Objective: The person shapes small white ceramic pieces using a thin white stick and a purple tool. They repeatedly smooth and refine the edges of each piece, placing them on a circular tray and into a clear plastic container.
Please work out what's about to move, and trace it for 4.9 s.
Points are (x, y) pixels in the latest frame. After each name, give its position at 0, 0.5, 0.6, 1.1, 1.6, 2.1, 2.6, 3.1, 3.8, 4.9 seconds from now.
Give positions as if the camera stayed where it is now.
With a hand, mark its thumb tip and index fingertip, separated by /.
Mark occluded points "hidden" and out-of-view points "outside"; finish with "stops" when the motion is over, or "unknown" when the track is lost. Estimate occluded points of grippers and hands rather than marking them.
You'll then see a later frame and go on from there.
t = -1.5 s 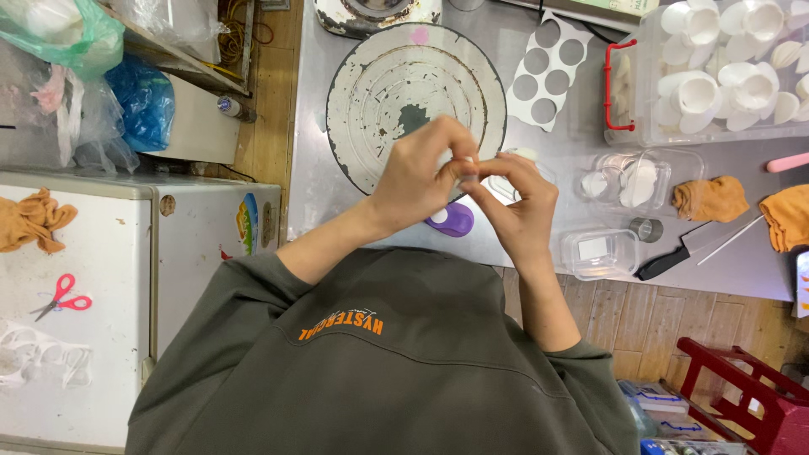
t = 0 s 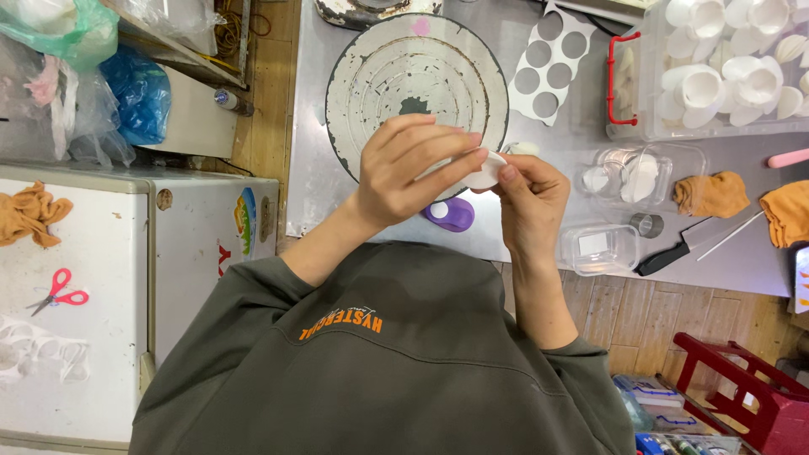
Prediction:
folded white paper petal: (484, 171) (481, 166) (472, 164) (406, 147) (431, 163) (485, 181) (474, 166) (509, 195) (395, 401) outside
folded white paper petal: hidden hidden hidden (531, 147) (536, 176) (497, 181) (515, 183) (519, 203) (397, 400) outside
left hand: (467, 163)/(482, 150) (470, 168)/(474, 159) (462, 159)/(460, 153) (401, 143)/(394, 138) (425, 154)/(419, 140) (488, 165)/(492, 152) (472, 145)/(468, 136) (523, 203)/(535, 175) (361, 419)/(369, 401) outside
right hand: (507, 166)/(494, 158) (505, 169)/(493, 160) (495, 168)/(486, 159) (520, 159)/(527, 155) (532, 161)/(537, 160) (498, 189)/(499, 177) (524, 187)/(528, 185) (523, 209)/(539, 200) (415, 355)/(404, 370) outside

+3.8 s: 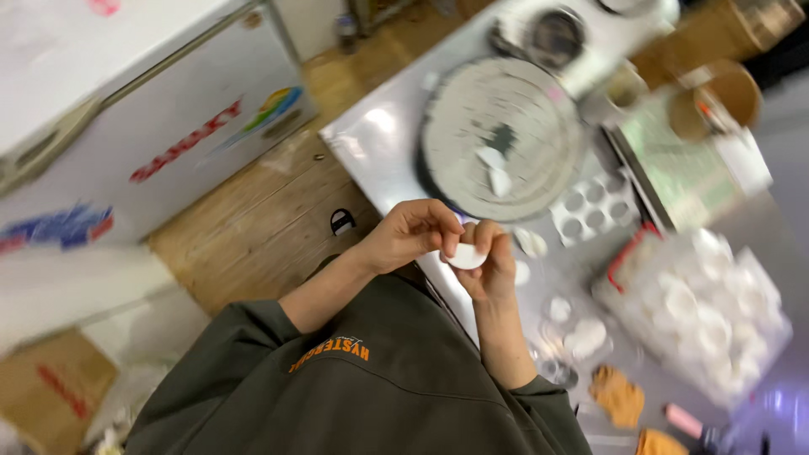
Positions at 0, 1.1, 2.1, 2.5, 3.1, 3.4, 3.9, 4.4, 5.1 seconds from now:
thin white stick brush: (737, 401) (737, 401) (737, 401) (737, 401) (276, 439) outside outside (338, 441) (525, 263)
small clear plastic cup: hidden hidden hidden hidden hidden hidden outside outside (574, 270)
folded white paper petal: (464, 255) (82, 272) (165, 250) (227, 397) (352, 412) (358, 420) (355, 436) (373, 410) (490, 220)
folded white paper petal: (466, 257) (82, 272) (167, 250) (227, 397) (352, 412) (358, 420) (355, 436) (373, 410) (490, 220)
left hand: (439, 239)/(457, 233) (75, 305)/(28, 275) (185, 263)/(169, 254) (240, 410)/(229, 400) (357, 410)/(359, 413) (362, 412)/(367, 421) (361, 431)/(367, 435) (375, 403)/(385, 405) (481, 208)/(491, 208)
right hand: (506, 241)/(481, 245) (117, 278)/(97, 269) (178, 258)/(156, 253) (224, 373)/(207, 380) (273, 431)/(264, 442) (330, 417)/(333, 422) outside unknown

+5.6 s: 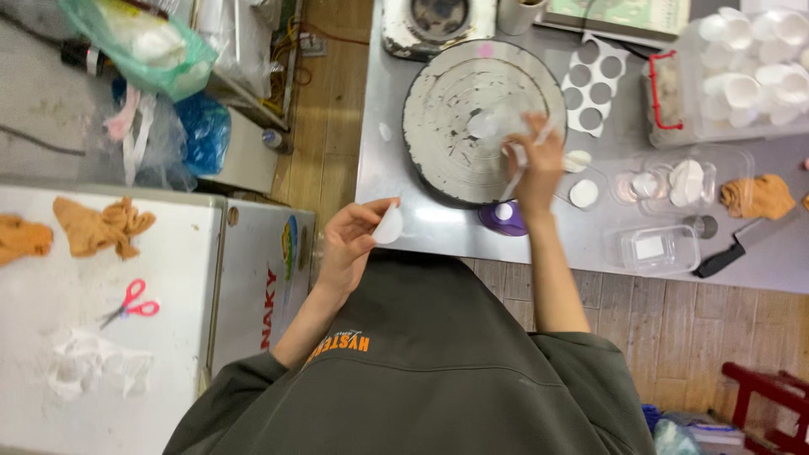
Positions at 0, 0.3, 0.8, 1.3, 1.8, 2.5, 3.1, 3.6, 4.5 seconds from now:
thin white stick brush: (527, 158) (475, 135) (391, 113) (328, 100) (423, 180) (363, 112) (421, 188) (388, 241) (440, 182)
small clear plastic cup: (496, 136) (469, 112) (385, 97) stops
folded white paper petal: (388, 224) (347, 217) (304, 210) (305, 199) (372, 200) (314, 193) (325, 214) (327, 227) (434, 187)
folded white paper petal: (388, 224) (347, 217) (303, 208) (301, 195) (369, 193) (314, 193) (325, 214) (327, 227) (434, 187)
left hand: (374, 240)/(377, 220) (332, 232)/(338, 212) (288, 228)/(300, 209) (284, 216)/(298, 202) (339, 215)/(356, 199) (321, 226)/(256, 170) (343, 227)/(293, 175) (337, 225)/(303, 187) (395, 231)/(330, 168)
right hand: (507, 145)/(510, 139) (467, 118)/(472, 114) (394, 94)/(394, 98) (344, 94)/(362, 92) (450, 192)/(439, 159) (385, 96)/(396, 96) (430, 162)/(419, 159) (397, 226)/(396, 210) (447, 176)/(447, 169)

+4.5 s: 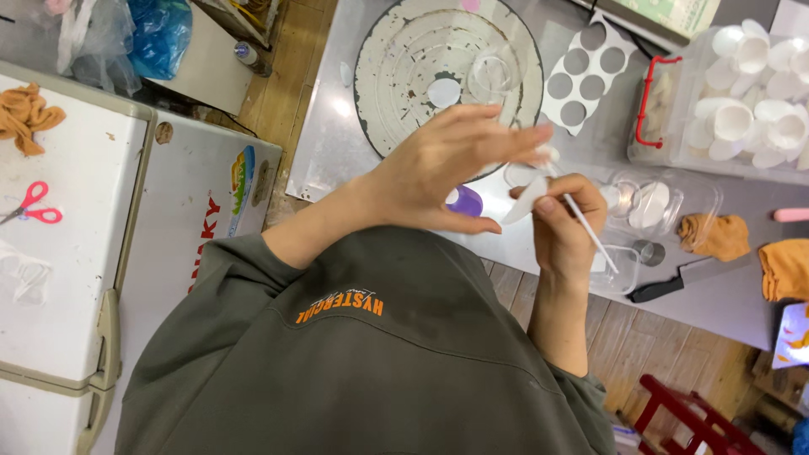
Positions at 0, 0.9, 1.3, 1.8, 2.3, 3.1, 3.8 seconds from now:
thin white stick brush: (578, 212) (667, 306) (626, 240) (546, 205) (540, 209) (540, 210) (561, 206)
folded white paper petal: (526, 200) (652, 276) (594, 209) (501, 191) (495, 191) (495, 191) (510, 199)
folded white paper petal: (526, 200) (652, 276) (594, 209) (501, 191) (495, 191) (495, 191) (510, 199)
folded white paper petal: (464, 137) (464, 137) (464, 137) (464, 137) (464, 137) (464, 137) (518, 157)
folded white paper petal: hidden hidden (453, 127) (416, 122) (412, 144) (412, 158) (412, 158)
left hand: (495, 220)/(530, 133) (563, 157)/(563, 157) (443, 137)/(445, 135) (407, 133)/(403, 126) (416, 128)/(413, 116) (428, 120)/(419, 115) (502, 155)/(491, 146)
right hand: (548, 200)/(549, 194) (658, 287)/(661, 291) (603, 217)/(608, 219) (514, 194)/(520, 192) (508, 196)/(514, 194) (507, 195)/(513, 194) (530, 204)/(538, 201)

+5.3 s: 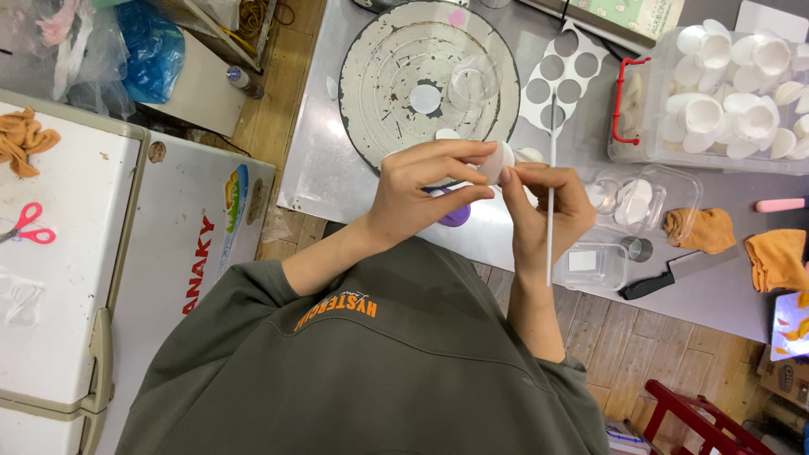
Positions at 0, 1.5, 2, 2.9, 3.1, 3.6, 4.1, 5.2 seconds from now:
thin white stick brush: (551, 192) (489, 170) (557, 167) (475, 158) (479, 152) (558, 162) (557, 159) (490, 170)
folded white paper petal: (497, 163) (387, 100) (378, 95) stops
folded white paper petal: (497, 163) (387, 100) (378, 95) stops
folded white paper petal: (501, 159) (448, 140) (449, 137) (452, 139) (452, 138) (452, 141) (444, 114) (394, 140)
folded white paper petal: hidden hidden hidden (532, 149) (532, 149) (532, 149) (530, 154) (437, 159)
left hand: (483, 184)/(478, 173) (389, 96)/(384, 89) (447, 139)/(448, 118) (446, 144)/(447, 124) (446, 143)/(446, 126) (448, 143)/(443, 130) (440, 107)/(432, 106) (395, 149)/(392, 132)
right hand: (507, 170)/(520, 173) (470, 156)/(480, 146) (535, 159)/(542, 158) (454, 156)/(466, 146) (453, 152)/(466, 142) (534, 160)/(541, 154) (531, 162)/(540, 162) (457, 159)/(460, 154)

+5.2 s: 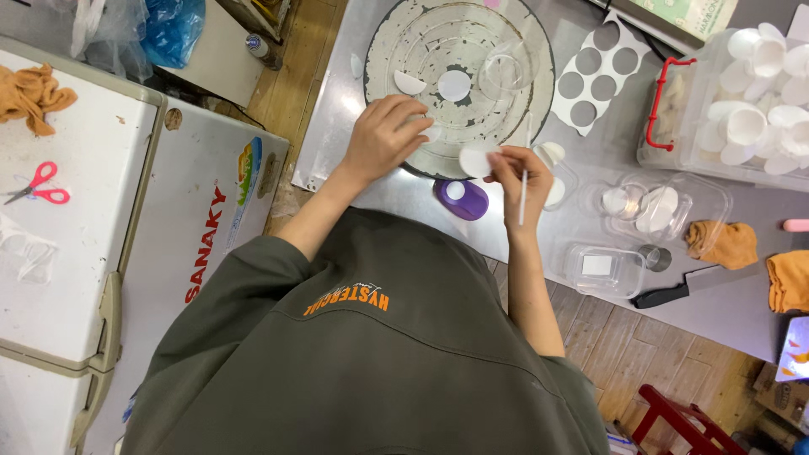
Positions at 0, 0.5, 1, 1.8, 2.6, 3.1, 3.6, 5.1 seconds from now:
thin white stick brush: (525, 171) (549, 177) (545, 178) (563, 172) (603, 181) (557, 196) (560, 200) (578, 206)
folded white paper petal: (430, 131) (430, 130) (433, 132) (487, 160) (500, 152) (507, 152) (525, 168) (526, 165)
folded white paper petal: (478, 158) (510, 152) (502, 153) (504, 168) (551, 156) (509, 163) (531, 180) (539, 171)
left hand: (429, 140)/(428, 123) (419, 137)/(414, 134) (425, 137)/(426, 126) (482, 148)/(486, 139) (486, 142)/(498, 126) (503, 152)/(522, 121) (518, 164)/(527, 139) (499, 139)/(517, 118)
right hand: (492, 156)/(495, 151) (522, 150)/(522, 149) (516, 152)/(517, 149) (523, 155)/(529, 152) (567, 160)/(570, 159) (520, 174)/(523, 163) (535, 181)/(532, 170) (549, 177)/(547, 170)

